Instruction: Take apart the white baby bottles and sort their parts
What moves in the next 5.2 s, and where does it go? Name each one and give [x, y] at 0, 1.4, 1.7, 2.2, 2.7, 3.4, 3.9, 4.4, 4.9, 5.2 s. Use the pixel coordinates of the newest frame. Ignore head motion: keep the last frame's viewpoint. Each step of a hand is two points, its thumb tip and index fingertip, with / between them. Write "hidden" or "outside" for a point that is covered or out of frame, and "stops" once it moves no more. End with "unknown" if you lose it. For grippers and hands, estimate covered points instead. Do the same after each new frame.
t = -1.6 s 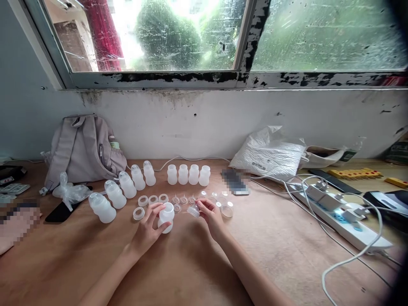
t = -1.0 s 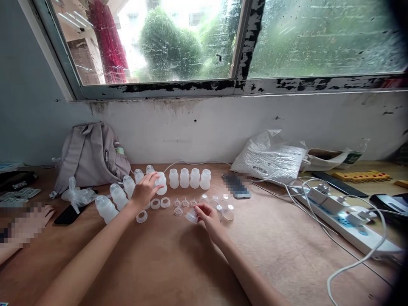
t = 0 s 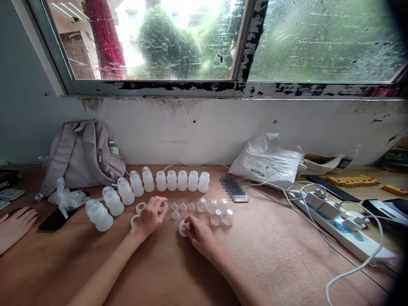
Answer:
white baby bottle body: [149, 182] [149, 182] [149, 182] [149, 182] [146, 182] [159, 220] [174, 238] [173, 274] [175, 241] [180, 238]
white screw ring: [184, 229] [149, 220] stops
white screw ring: [147, 174] [147, 174] [147, 174] [147, 174] [150, 185] [155, 208] [181, 220] [191, 248] [180, 217] [189, 228]
clear silicone nipple: [186, 224] [184, 218] stops
clear silicone nipple: hidden hidden hidden hidden hidden hidden [182, 211] [196, 238] [180, 208] [192, 221]
clear dome bottle cap: [146, 170] [146, 170] [146, 170] [146, 170] [148, 182] [153, 206] [182, 212] [213, 202] [203, 216] hidden
left hand: [166, 206]/[168, 201] [150, 223]/[147, 215] [151, 220]/[151, 209] [151, 214]/[154, 210] [148, 174]/[146, 165] [158, 210]/[151, 202] [187, 242]/[184, 223] [180, 273]/[197, 266] [183, 239]/[185, 228] [189, 248]/[188, 227]
right hand: [186, 229]/[185, 227] [187, 220]/[184, 216] [187, 218]/[183, 213] [187, 217]/[183, 214] [188, 218]/[185, 213] [192, 216]/[188, 212] [186, 221]/[185, 207] [213, 201]/[210, 192] [202, 215]/[203, 208] [194, 217]/[194, 201]

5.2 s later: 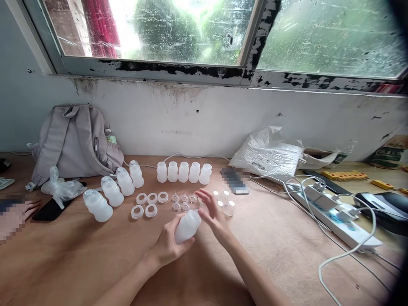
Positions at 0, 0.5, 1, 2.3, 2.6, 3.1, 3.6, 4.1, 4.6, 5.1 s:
white baby bottle body: [186, 229] [189, 249] [173, 236] [152, 177] [152, 174] stops
white screw ring: [193, 218] [197, 223] [185, 210] [195, 216] [188, 229] [184, 228] [184, 227] [178, 227] [170, 217] [164, 208]
clear silicone nipple: [196, 212] [193, 207] [189, 202] [200, 210] [189, 223] [186, 223] [186, 222] [180, 224] [184, 214] [193, 209]
left hand: [194, 239]/[192, 218] [198, 247]/[200, 242] [175, 225]/[190, 225] [154, 176]/[151, 170] [153, 173]/[152, 167] [153, 174]/[152, 166] [163, 188]/[169, 176] [182, 233]/[185, 219] [171, 223]/[176, 210] [165, 213]/[164, 203]
right hand: [199, 208]/[198, 192] [189, 214]/[188, 209] [199, 204]/[195, 202] [200, 203]/[197, 205] [188, 218]/[185, 222] [182, 231]/[182, 223] [185, 224]/[186, 226] [179, 221]/[182, 225] [185, 216]/[184, 213] [190, 211]/[191, 208]

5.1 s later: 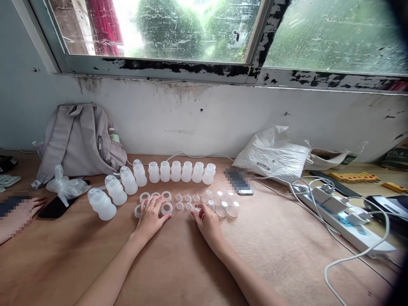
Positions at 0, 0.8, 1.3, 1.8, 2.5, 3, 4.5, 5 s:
white baby bottle body: [140, 176] [140, 176] [141, 175] [146, 161] [180, 216] [190, 239] [182, 236] [182, 230]
white screw ring: [138, 167] [138, 167] [139, 162] [139, 155] [171, 200] [194, 217] [188, 214] [189, 215]
clear silicone nipple: hidden hidden hidden hidden [168, 192] [196, 208] [191, 207] [192, 207]
clear dome bottle cap: [137, 163] [137, 163] hidden hidden [168, 192] [197, 208] [239, 221] [239, 222]
left hand: [169, 213]/[167, 203] [168, 213]/[167, 202] [144, 167]/[138, 154] [142, 155]/[140, 150] [181, 205]/[180, 199] [201, 237]/[201, 227] [193, 233]/[195, 220] [195, 234]/[193, 222]
right hand: [193, 211]/[194, 209] [200, 208]/[197, 204] [197, 209]/[197, 200] [197, 212]/[196, 201] [186, 222]/[181, 214] [200, 208]/[192, 208] [237, 223]/[242, 218] [186, 216]/[193, 214]

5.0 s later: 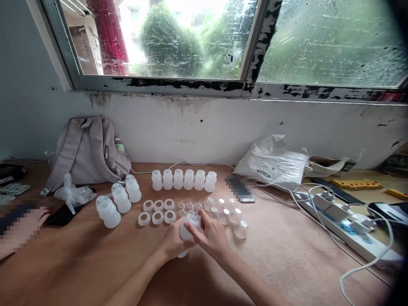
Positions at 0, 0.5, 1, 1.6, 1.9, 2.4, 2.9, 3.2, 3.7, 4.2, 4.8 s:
white baby bottle body: [186, 235] [185, 256] [187, 252] [186, 248] [186, 222] [149, 182] stops
white screw ring: [192, 222] [196, 227] [201, 227] [205, 217] [206, 216] [200, 230] [194, 236] [193, 235] [193, 235] [185, 242] [151, 241]
clear silicone nipple: [195, 214] [199, 221] [203, 221] [206, 212] [208, 212] [200, 224] [193, 231] [192, 230] [193, 230] [186, 238] [193, 222]
left hand: [198, 241]/[196, 229] [188, 255]/[199, 254] [192, 242]/[204, 244] [186, 221]/[204, 232] [186, 219]/[185, 209] [151, 177]/[150, 169] [145, 180]/[147, 179] [146, 179]/[147, 176] [170, 194]/[171, 186] [188, 247]/[188, 236] [154, 245]/[154, 232]
right hand: [189, 223]/[196, 221] [195, 231]/[194, 221] [204, 213]/[206, 219] [210, 207]/[206, 204] [212, 206]/[210, 203] [200, 217]/[197, 214] [191, 235]/[191, 230] [191, 237]/[191, 232] [193, 229]/[195, 233] [182, 241]/[192, 239] [191, 223]/[193, 220]

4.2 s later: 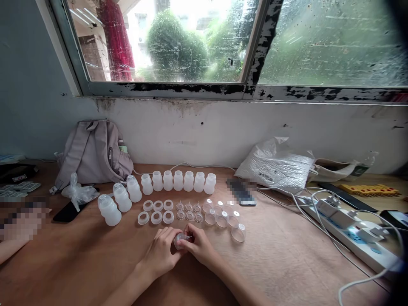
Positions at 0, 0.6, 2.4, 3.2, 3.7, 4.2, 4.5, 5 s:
white baby bottle body: [134, 191] [134, 191] [186, 199] [180, 231] [186, 249] [187, 242] [186, 237] [189, 242]
white screw ring: [180, 241] [148, 239] hidden [140, 231] stops
white screw ring: [132, 183] [132, 183] [171, 193] [182, 213] [196, 224] [190, 219] [192, 217] [195, 221]
clear silicone nipple: [182, 238] [190, 223] [181, 224] stops
clear silicone nipple: hidden hidden [166, 191] [183, 205] [199, 215] [190, 211] [194, 210] hidden
clear dome bottle cap: [131, 178] [131, 178] [166, 191] [183, 205] [199, 214] [228, 218] [225, 232] [224, 228]
left hand: [184, 247]/[185, 236] [152, 244]/[152, 231] [171, 195]/[167, 184] [190, 225]/[186, 212] [194, 241]/[201, 241] [191, 233]/[195, 231] [191, 230]/[195, 226] [201, 242]/[199, 233]
right hand: [178, 241]/[188, 240] [188, 224]/[190, 221] [206, 212]/[195, 210] [194, 219]/[191, 212] [206, 209]/[198, 205] [226, 221]/[226, 213] [226, 231]/[226, 225] [188, 215]/[188, 211]

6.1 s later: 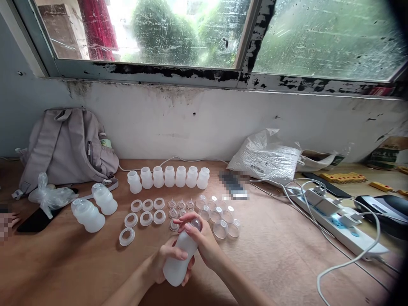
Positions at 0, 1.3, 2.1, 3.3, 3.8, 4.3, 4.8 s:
white baby bottle body: [180, 258] [172, 248] [175, 251] [163, 222] [121, 185] [121, 188] [122, 190]
white screw ring: [192, 229] [183, 221] [187, 223] [194, 213] [186, 222] [179, 248] [178, 248]
clear silicone nipple: [196, 223] [187, 213] [191, 216] [200, 210] [192, 219] [182, 242] [180, 242]
left hand: [185, 255]/[192, 251] [170, 233]/[189, 238] [174, 237]/[191, 240] [163, 216]/[167, 205] [127, 183]/[122, 174] [126, 188]/[123, 178] [126, 188]/[122, 181]
right hand: [184, 226]/[183, 221] [195, 226]/[187, 205] [193, 222]/[189, 205] [205, 207]/[201, 206] [194, 215]/[191, 215] [183, 241]/[180, 244] [183, 242]/[180, 243]

